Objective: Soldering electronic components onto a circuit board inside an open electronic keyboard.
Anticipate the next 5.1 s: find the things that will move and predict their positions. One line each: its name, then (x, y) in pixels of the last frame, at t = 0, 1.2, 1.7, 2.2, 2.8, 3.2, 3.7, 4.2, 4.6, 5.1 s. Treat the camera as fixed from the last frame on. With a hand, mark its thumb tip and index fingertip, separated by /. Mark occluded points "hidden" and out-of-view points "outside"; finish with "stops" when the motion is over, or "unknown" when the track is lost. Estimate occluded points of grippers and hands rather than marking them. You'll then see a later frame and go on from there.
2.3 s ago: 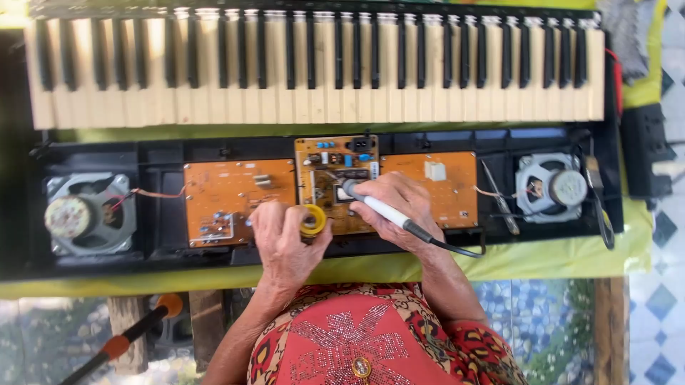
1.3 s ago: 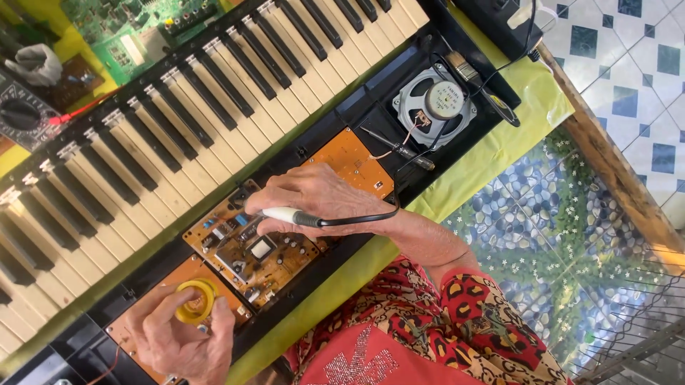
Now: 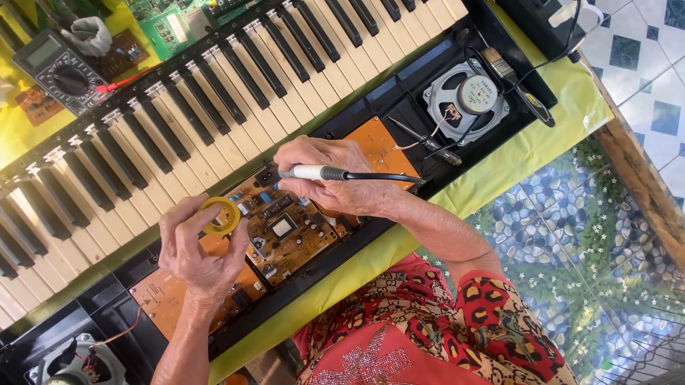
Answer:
white and gray soldering iron: (307, 172) (342, 168) (353, 157) (334, 172) (315, 190) (325, 174) (335, 178) (320, 187) (310, 195) (306, 198)
yellow solder wire spool: (218, 216) (233, 211) (236, 215) (228, 224) (229, 236) (221, 238) (224, 239) (229, 239) (240, 244) (237, 242)
left hand: (242, 216)/(219, 209) (255, 210)/(235, 201) (256, 216)/(238, 206) (245, 225)/(230, 216) (244, 235)/(232, 233) (239, 236)/(225, 235) (239, 237)/(227, 234) (243, 236)/(231, 236) (250, 243)/(244, 244) (246, 241)/(241, 238)
right hand: (278, 180)/(282, 167) (298, 167)/(302, 160) (308, 165)/(313, 154) (292, 176)/(301, 169) (279, 194)/(279, 188) (287, 183)/(288, 173) (288, 186)/(296, 177) (280, 194)/(284, 187) (276, 202)/(275, 194) (275, 206)/(272, 198)

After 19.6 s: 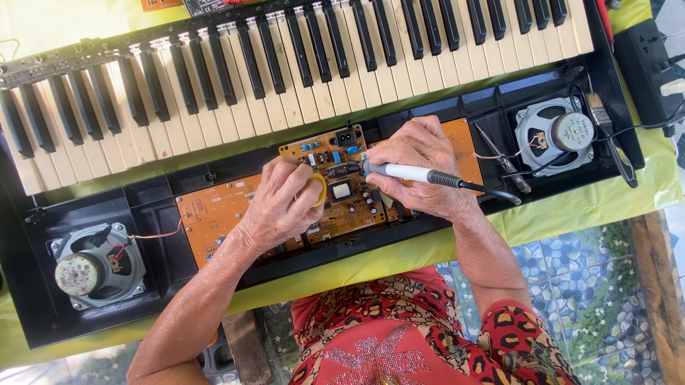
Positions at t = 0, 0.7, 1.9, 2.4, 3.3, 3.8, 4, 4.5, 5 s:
white and gray soldering iron: (405, 172) (410, 171) (429, 165) (416, 165) (501, 167) (564, 202) (520, 203) (506, 210) (491, 213)
yellow solder wire spool: (314, 189) (313, 190) (318, 198) (324, 198) (322, 196) (358, 196) (373, 181) (377, 184) (371, 191)
left hand: (321, 189)/(318, 185) (321, 188)/(318, 186) (328, 196)/(323, 193) (334, 196)/(330, 194) (332, 200)/(325, 191) (365, 195)/(363, 193) (374, 181)/(379, 176) (377, 192)/(382, 179) (377, 194)/(376, 187)
right hand: (363, 171)/(369, 163) (368, 168)/(374, 162) (383, 164)/(387, 157) (380, 165)/(386, 161) (425, 169)/(445, 154) (500, 194)/(518, 175) (471, 191)/(481, 180) (466, 194)/(469, 185) (457, 198)/(459, 191)

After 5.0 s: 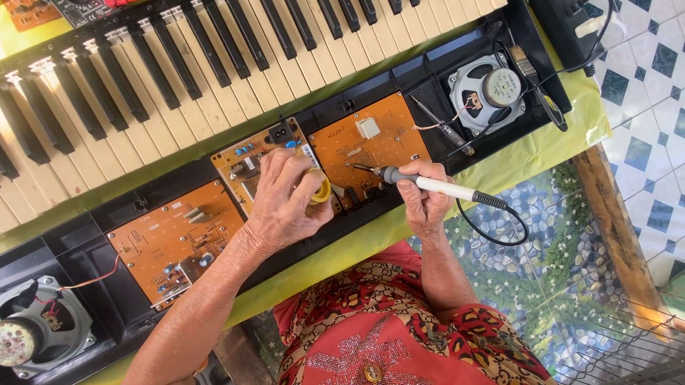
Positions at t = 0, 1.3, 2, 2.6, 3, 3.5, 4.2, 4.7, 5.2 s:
white and gray soldering iron: (438, 185) (440, 182) (451, 176) (448, 174) (450, 175) (453, 176) (443, 194) (452, 181) (462, 181)
left hand: (323, 188)/(320, 182) (320, 182)/(317, 178) (325, 180)/(320, 174) (329, 182)/(322, 174) (330, 183)/(324, 174) (329, 182)/(321, 172) (326, 184)/(320, 174) (333, 184)/(323, 172) (336, 183)/(326, 172)
right hand: (403, 176)/(404, 169) (406, 172)/(407, 167) (419, 162)/(419, 159) (414, 162)/(415, 160) (417, 163)/(415, 161) (419, 163)/(418, 160) (407, 162)/(415, 175) (403, 170)/(417, 164) (428, 171)/(422, 161)

